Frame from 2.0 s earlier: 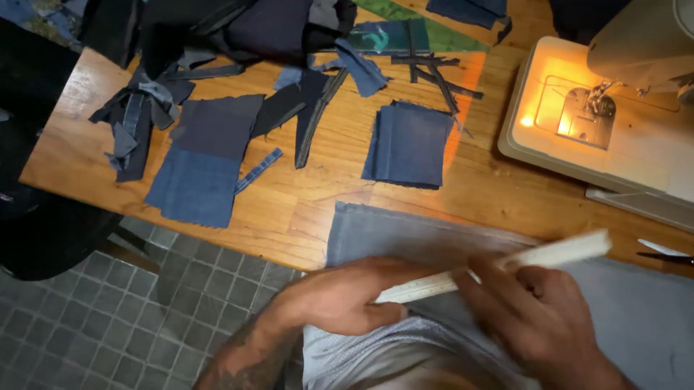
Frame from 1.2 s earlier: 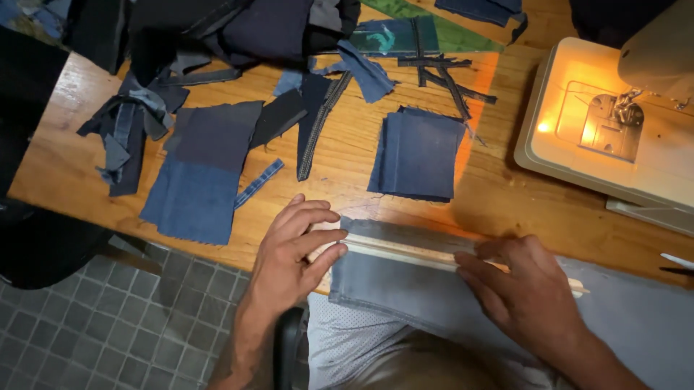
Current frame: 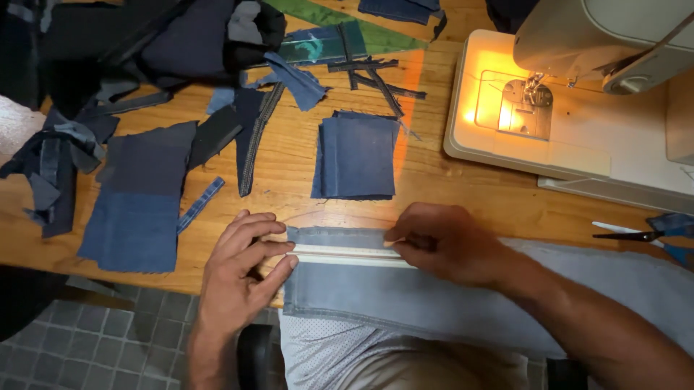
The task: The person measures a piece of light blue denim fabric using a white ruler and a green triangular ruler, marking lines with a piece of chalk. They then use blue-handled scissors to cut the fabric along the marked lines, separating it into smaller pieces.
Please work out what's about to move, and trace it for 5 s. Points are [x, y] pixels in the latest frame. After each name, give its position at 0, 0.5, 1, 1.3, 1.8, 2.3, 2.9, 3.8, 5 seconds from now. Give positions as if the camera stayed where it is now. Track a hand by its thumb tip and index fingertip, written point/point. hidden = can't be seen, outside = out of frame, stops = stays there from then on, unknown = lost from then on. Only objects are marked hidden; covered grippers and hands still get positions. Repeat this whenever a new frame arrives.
white ruler: [399, 258] [392, 259] [394, 259] [393, 262] [386, 261] [380, 260] [382, 260] [450, 268] [514, 288]
small piece of chalk: [390, 243] [386, 246] [389, 232] [393, 231] [444, 230] [477, 247] [474, 249] [581, 287] [658, 309]
left hand: [297, 260]/[292, 247] [297, 256]/[294, 245] [296, 257]/[293, 247] [424, 310]/[391, 255] [458, 345]/[425, 264] [460, 338]/[427, 262] [462, 336]/[429, 262] [361, 290]/[292, 223] [441, 270]/[441, 258]
right hand: [396, 248]/[390, 244] [390, 246]/[386, 248] [397, 236]/[390, 231] [400, 232]/[393, 231] [451, 232]/[443, 229] [479, 246]/[481, 249] [477, 246]/[485, 254] [590, 296]/[581, 283] [674, 316]/[664, 311]

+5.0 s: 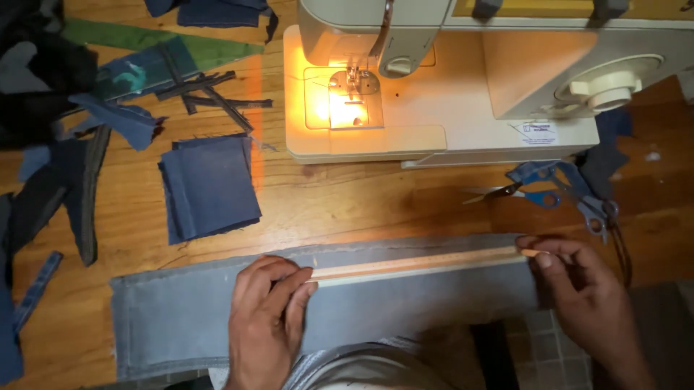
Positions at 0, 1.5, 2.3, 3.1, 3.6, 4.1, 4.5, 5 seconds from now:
white ruler: [418, 265] [416, 263] [417, 265] [409, 266] [409, 266] [409, 266] [369, 251] [413, 251]
small piece of chalk: [530, 252] [407, 251] [405, 254] [524, 254] [557, 271] [521, 260] [486, 256] [531, 255]
long light blue denim strip: [352, 305] [352, 305] [352, 305] [353, 304] [340, 302] [299, 301] [323, 294] [323, 294]
left hand: [311, 282]/[311, 269] [312, 275]/[311, 263] [312, 274]/[310, 263] [291, 289]/[275, 255] [260, 287]/[243, 248] [205, 295]/[185, 258] [255, 268]/[253, 262] [312, 266]/[311, 252]
right hand: [543, 256]/[536, 253] [409, 248]/[408, 251] [409, 253]/[406, 254] [534, 260]/[526, 248] [561, 274]/[565, 259] [530, 264]/[523, 257] [502, 254]/[486, 244] [550, 255]/[540, 252]

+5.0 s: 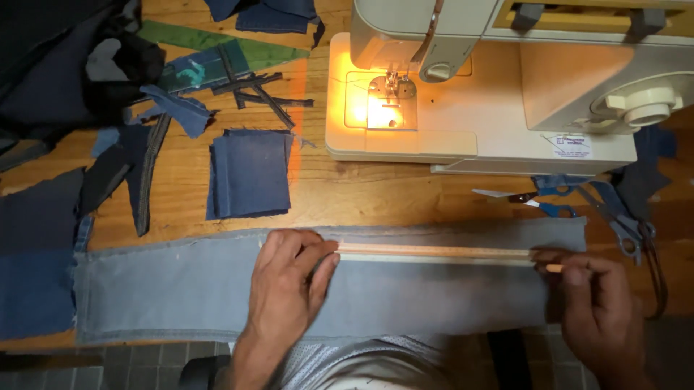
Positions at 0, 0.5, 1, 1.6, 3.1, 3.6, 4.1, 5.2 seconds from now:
small piece of chalk: [554, 268] [546, 257] [438, 237] [422, 240] [529, 225] [511, 241] [516, 237] [589, 231]
left hand: [336, 255]/[337, 243] [335, 255]/[335, 242] [332, 254]/[336, 242] [332, 253]/[337, 241] [383, 268]/[377, 249] [443, 256]/[446, 249] stops
right hand: [574, 268]/[564, 266] [567, 258]/[564, 253] [444, 236]/[441, 235] [426, 239]/[427, 242] [538, 226]/[540, 220] [519, 241]/[515, 241] [517, 235]/[516, 236] [596, 240]/[599, 231]

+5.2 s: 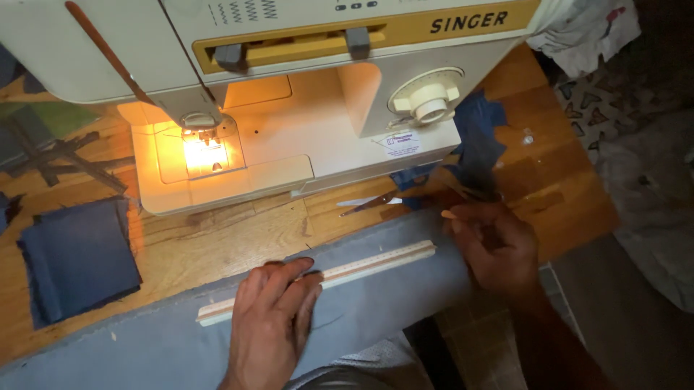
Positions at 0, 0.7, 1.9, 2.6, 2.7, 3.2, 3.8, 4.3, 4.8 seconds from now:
white ruler: [325, 278] [116, 257] [179, 387] outside stops
small piece of chalk: [449, 216] [449, 220] [287, 348] [260, 313] [265, 312] [317, 311] [341, 301] outside outside
green triangular ruler: [27, 125] [27, 125] [27, 125] [27, 125] [27, 125] [6, 96] outside outside outside
left hand: [319, 287]/[318, 278] [34, 319]/[33, 311] outside outside outside [1, 146]/outside outside outside outside
right hand: [456, 223]/[457, 213] [452, 228]/[455, 217] [299, 350]/[280, 329] [262, 317]/[261, 307] [268, 315]/[266, 307] [319, 314]/[315, 303] [345, 305]/[338, 299] outside/[187, 372] outside

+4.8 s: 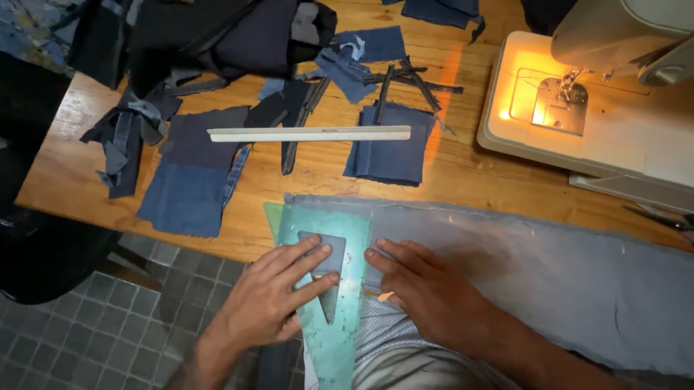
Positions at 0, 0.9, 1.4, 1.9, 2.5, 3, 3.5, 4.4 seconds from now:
small piece of chalk: [385, 296] [388, 285] [379, 207] [378, 210] [379, 300] [501, 252] [513, 262] [512, 263]
green triangular ruler: [329, 265] [332, 250] [330, 250] [324, 249] [325, 251] [339, 264] [422, 271] [420, 262]
left hand: [295, 307]/[336, 275] [352, 283]/[359, 219] [345, 285]/[356, 224] [342, 285]/[357, 220] [335, 307]/[358, 221] [330, 298]/[342, 282] [401, 298]/[428, 285] [394, 310]/[429, 278]
right hand: [388, 299]/[386, 294] [388, 290]/[392, 287] [386, 212]/[388, 214] [382, 218]/[390, 220] [381, 308]/[382, 307] [508, 255]/[504, 251] [521, 268]/[512, 266] [518, 265]/[512, 265]

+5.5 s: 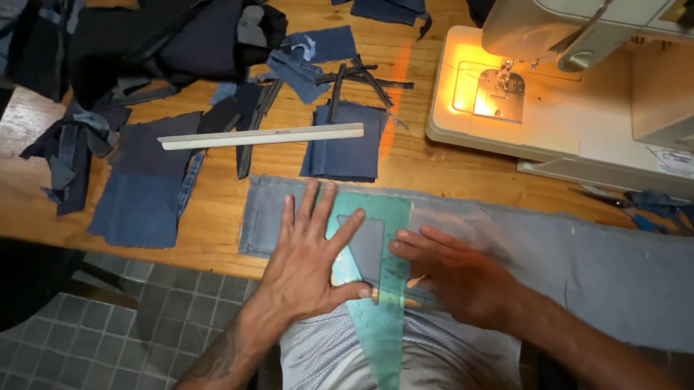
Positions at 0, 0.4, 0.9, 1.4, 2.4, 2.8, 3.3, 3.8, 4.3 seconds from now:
small piece of chalk: [415, 282] [414, 280] [414, 276] [415, 278] [415, 275] [412, 275] [405, 286] [411, 183] [426, 237]
left hand: [373, 292]/[363, 209] [371, 277]/[357, 215] [371, 273]/[360, 208] [370, 271]/[358, 208] [370, 267]/[358, 207] [397, 295]/[399, 217] [393, 296]/[392, 220] [390, 298]/[391, 220] [430, 284]/[393, 224]
right hand: [416, 281]/[395, 250] [416, 280]/[410, 276] [415, 276]/[417, 277] [415, 282]/[416, 280] [416, 274]/[415, 274] [414, 276]/[414, 280] [412, 288]/[403, 283] [410, 184]/[414, 178] [430, 240]/[421, 238]

